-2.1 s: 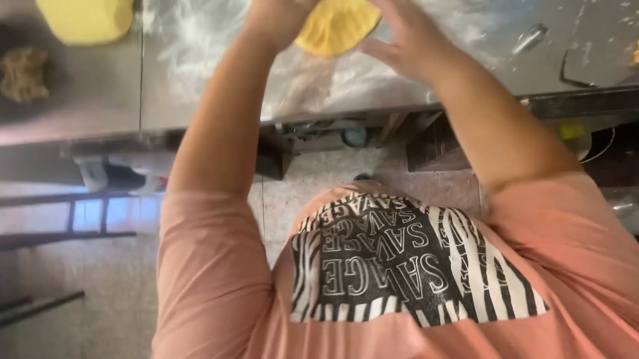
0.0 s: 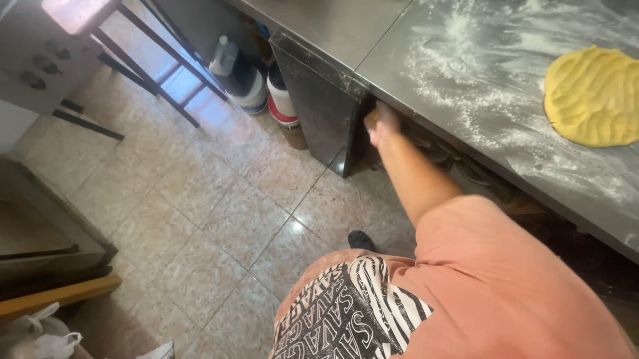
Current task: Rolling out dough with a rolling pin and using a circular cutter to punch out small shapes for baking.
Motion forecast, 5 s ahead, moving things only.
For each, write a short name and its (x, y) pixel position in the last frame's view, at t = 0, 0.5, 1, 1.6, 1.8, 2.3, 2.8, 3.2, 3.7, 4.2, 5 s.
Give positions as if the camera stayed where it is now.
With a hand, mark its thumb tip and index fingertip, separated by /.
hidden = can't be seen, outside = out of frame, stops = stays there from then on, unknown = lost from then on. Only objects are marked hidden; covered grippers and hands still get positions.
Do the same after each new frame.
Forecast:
wooden rolling pin: (373, 118) (373, 171) (259, 271) (430, 231) (499, 199) (595, 95) (614, 73) outside outside (615, 75) (611, 92)
flattened yellow dough: (597, 97) (597, 97) (597, 97) (597, 97) (597, 97) (597, 97) (587, 81) (577, 86) (609, 65) stops
right hand: (377, 103)/(377, 107) (353, 228)/(355, 229) (347, 312)/(350, 298) (519, 264)/(527, 246) (585, 243)/(599, 220) outside outside outside outside outside (630, 144)/outside

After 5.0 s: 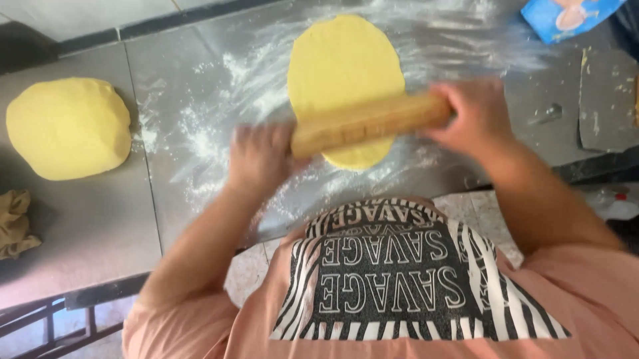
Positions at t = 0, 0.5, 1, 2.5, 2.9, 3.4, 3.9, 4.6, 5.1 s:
wooden rolling pin: (367, 124) (356, 79) (383, 135) (346, 7) (351, 60) (348, 32) outside (427, 6) (439, 12)
flattened yellow dough: (345, 90) (348, 97) (349, 92) (353, 103) (348, 104) (346, 96) (348, 95) (333, 88) (338, 95)
left hand: (315, 159)/(292, 121) (294, 63)/(271, 38) (337, 195)/(310, 128) outside (298, 89)/(273, 29) (296, 33)/outside (291, 6)/outside (286, 144)/(294, 140) (294, 154)/(308, 152)
right hand: (418, 133)/(431, 87) (406, 17)/(412, 10) (433, 147)/(449, 93) unknown

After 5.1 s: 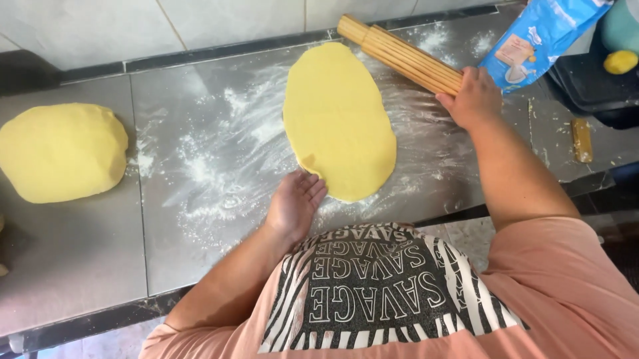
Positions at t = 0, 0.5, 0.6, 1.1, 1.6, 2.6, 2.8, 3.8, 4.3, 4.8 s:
wooden rolling pin: (417, 63) (427, 67) (434, 60) stops
flattened yellow dough: (338, 122) (339, 125) (340, 124) (339, 123) (338, 124) (338, 123) (338, 125) (344, 127) (346, 133) (342, 143)
left hand: (299, 171)/(308, 173) (319, 164)/(317, 164) (315, 161)/(319, 165) (316, 161)/(324, 166) (327, 159)/(330, 150) (296, 158)/(294, 151) (276, 131)/(265, 130) (324, 97)/(330, 87) (318, 104)/(328, 91) (301, 128)/(324, 112)
right hand: (440, 97)/(467, 76) (416, 94)/(433, 70) (385, 94)/(393, 72) (331, 60)/(351, 51) (331, 69)/(340, 47) (362, 77)/(368, 71) (371, 90)/(375, 84) (372, 104)/(363, 93) (375, 110)/(366, 105) (367, 136)/(348, 123)

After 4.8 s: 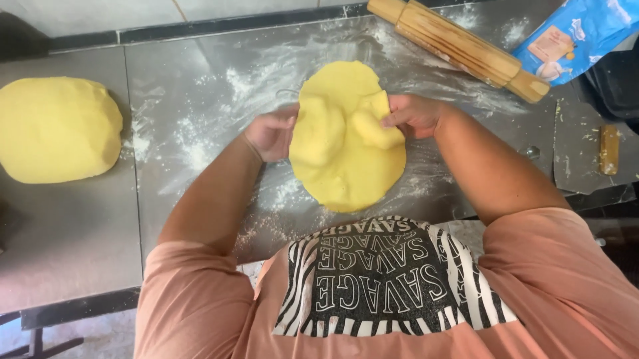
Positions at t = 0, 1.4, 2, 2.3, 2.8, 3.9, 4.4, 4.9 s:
flattened yellow dough: (347, 137) (271, 117) (270, 110) (273, 118) (280, 125) (291, 130) (291, 131) (284, 126)
left hand: (303, 121)/(330, 103) (279, 151)/(265, 152) (279, 162)/(261, 116) (279, 201)/(267, 145) (227, 131)/(196, 93) (287, 130)/(263, 84) (290, 156)/(257, 103) (301, 175)/(280, 123)
right hand: (375, 130)/(356, 113) (277, 71)/(276, 57) (277, 183)/(261, 132) (295, 201)/(267, 144) (275, 154)/(262, 96) (301, 187)/(298, 126) (306, 190)/(302, 127) (313, 163)/(319, 106)

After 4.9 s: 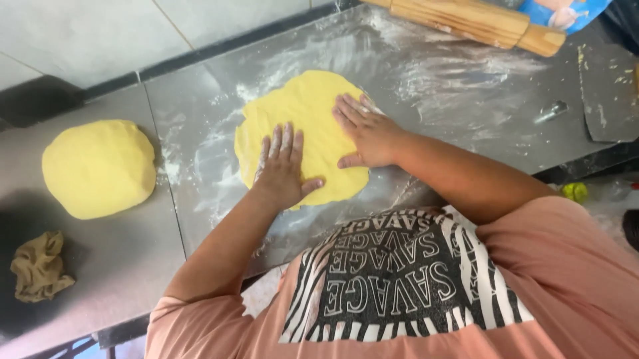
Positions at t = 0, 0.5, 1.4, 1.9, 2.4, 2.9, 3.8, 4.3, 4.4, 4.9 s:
wooden rolling pin: (459, 17) (459, 17) (440, 58) (424, 29) (384, 49) (296, 160) (273, 74) (313, 112) (327, 129) (329, 98)
flattened yellow dough: (304, 138) (304, 138) (314, 150) (313, 141) (313, 141) (306, 140) (316, 133) (309, 135) (305, 129) (314, 131)
left hand: (327, 181)/(299, 136) (363, 180)/(337, 135) (382, 193)/(367, 149) (354, 263)/(339, 245) (332, 258)/(320, 247) (250, 221)/(214, 196) (204, 86)/(183, 82) (231, 140)/(228, 115) (251, 157)/(248, 132) (282, 115)/(243, 65)
right hand: (336, 168)/(334, 112) (346, 164)/(347, 114) (444, 119)/(474, 65) (461, 45)/(484, 25) (430, 90)/(441, 56) (343, 170)/(335, 130) (310, 50)/(309, 38) (370, 114)/(366, 72) (389, 139)/(384, 96) (379, 98)/(402, 54)

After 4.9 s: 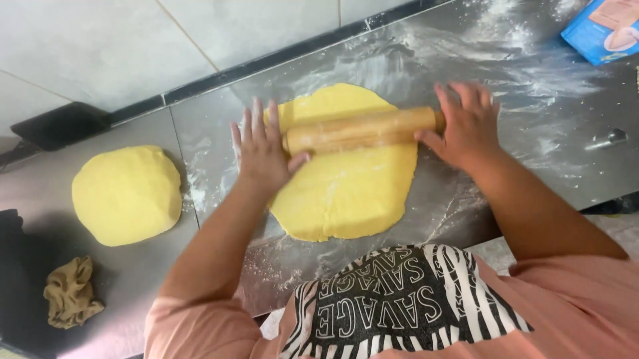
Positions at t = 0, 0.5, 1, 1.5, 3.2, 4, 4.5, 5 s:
wooden rolling pin: (359, 131) (354, 86) (348, 112) (346, 147) (343, 182) (346, 285) (311, 172) (309, 189)
flattened yellow dough: (341, 163) (337, 167) (339, 159) (341, 161) (330, 180) (318, 217) (314, 199) (307, 195)
left hand: (312, 155)/(272, 104) (308, 106)/(282, 85) (291, 157)/(271, 119) (281, 150)/(246, 129) unknown
right hand: (415, 135)/(440, 88) (405, 109)/(408, 54) (405, 107)/(397, 65) (378, 92)/(383, 62) (411, 155)/(438, 123) (431, 292)/(431, 265) (375, 213)/(388, 188) (352, 224)/(384, 177)

